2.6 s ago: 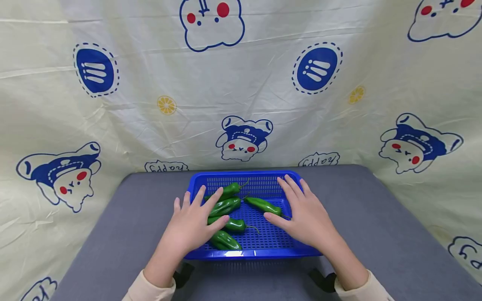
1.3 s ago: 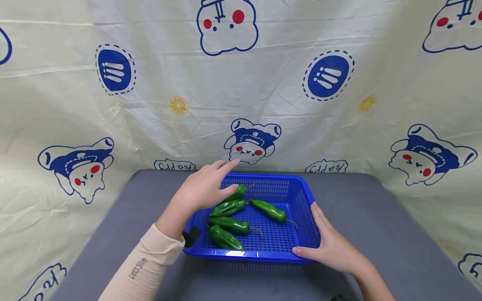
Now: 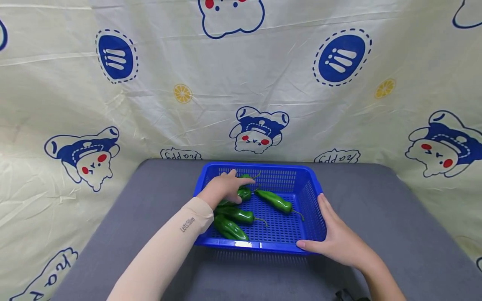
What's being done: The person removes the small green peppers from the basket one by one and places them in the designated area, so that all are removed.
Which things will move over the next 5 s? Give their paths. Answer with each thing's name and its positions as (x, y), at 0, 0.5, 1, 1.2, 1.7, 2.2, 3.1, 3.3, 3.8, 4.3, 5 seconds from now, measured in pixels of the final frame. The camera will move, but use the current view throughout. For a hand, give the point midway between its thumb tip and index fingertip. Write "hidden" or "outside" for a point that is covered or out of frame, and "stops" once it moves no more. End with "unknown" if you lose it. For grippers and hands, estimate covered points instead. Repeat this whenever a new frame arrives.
small green pepper: (245, 178) (244, 177) (241, 189) (240, 191) (237, 194) (234, 197) (229, 188) (223, 181) (179, 179) (155, 198) (166, 213)
small green pepper: (240, 196) (240, 196) (235, 203) (236, 205) (238, 209) stops
left hand: (257, 189) (255, 190) (254, 195) (255, 197) (257, 199) (258, 200) (257, 187) (252, 180) (209, 172) (181, 187) (190, 203)

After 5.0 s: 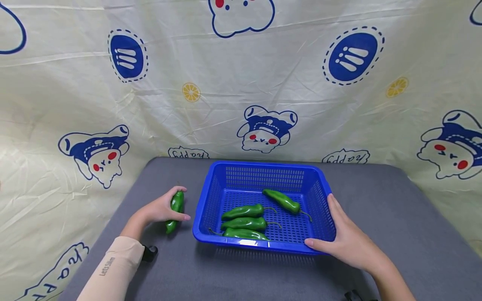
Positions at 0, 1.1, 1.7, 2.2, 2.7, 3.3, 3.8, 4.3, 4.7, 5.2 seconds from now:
small green pepper: (175, 211) (181, 215) (184, 218) (185, 219) (183, 219) (183, 212) stops
small green pepper: (246, 223) (246, 223) (246, 223) (246, 223) (246, 223) (246, 223) (246, 223) (246, 223) (246, 223) (256, 224)
left hand: (198, 201) (203, 206) (207, 207) (207, 209) (205, 208) (196, 173) (245, 169) (276, 213) (274, 224) (272, 228)

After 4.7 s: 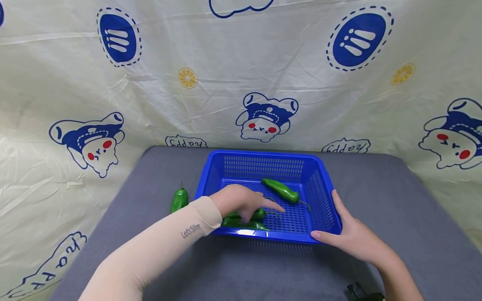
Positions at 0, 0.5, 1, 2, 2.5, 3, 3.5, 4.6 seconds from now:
small green pepper: (253, 214) (255, 216) (256, 214) (254, 211) (251, 208) (251, 208) (252, 208) (247, 189)
small green pepper: hidden hidden hidden (248, 186) (241, 192) (233, 197) stops
left hand: (272, 215) (270, 219) (268, 211) (267, 209) (262, 207) (264, 208) (266, 210) (269, 185)

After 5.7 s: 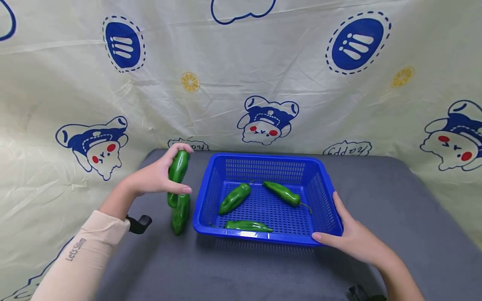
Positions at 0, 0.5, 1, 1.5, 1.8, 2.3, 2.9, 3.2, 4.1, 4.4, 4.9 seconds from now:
small green pepper: (176, 176) (153, 196) (162, 206) (169, 209) (173, 211) (172, 214) (175, 201) stops
left hand: (202, 171) (176, 188) (184, 198) (191, 203) (196, 204) (196, 198) (221, 172) (252, 197) (259, 226) (258, 227) (262, 224)

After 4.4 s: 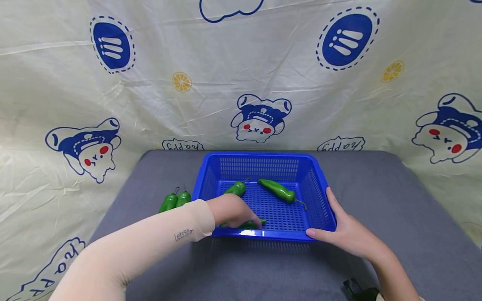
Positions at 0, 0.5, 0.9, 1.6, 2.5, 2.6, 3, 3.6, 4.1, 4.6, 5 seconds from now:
small green pepper: (247, 225) (248, 224) (247, 222) (245, 210) (247, 195) (247, 193) (235, 177) (190, 157) (164, 168) (163, 187) (172, 211)
left hand: (253, 225) (257, 222) (256, 223) (266, 217) (269, 197) (267, 196) (254, 177) (210, 156) (185, 164) (183, 183) (191, 205)

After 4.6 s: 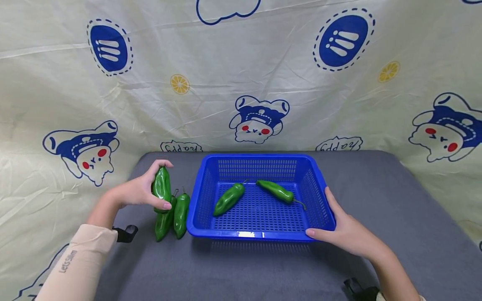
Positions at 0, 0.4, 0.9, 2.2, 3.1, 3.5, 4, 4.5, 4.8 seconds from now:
small green pepper: (161, 189) (170, 213) (176, 223) (172, 229) (168, 242) stops
left hand: (181, 185) (189, 206) (200, 215) (196, 212) (233, 169) (246, 179) (241, 191) (247, 204) (249, 205)

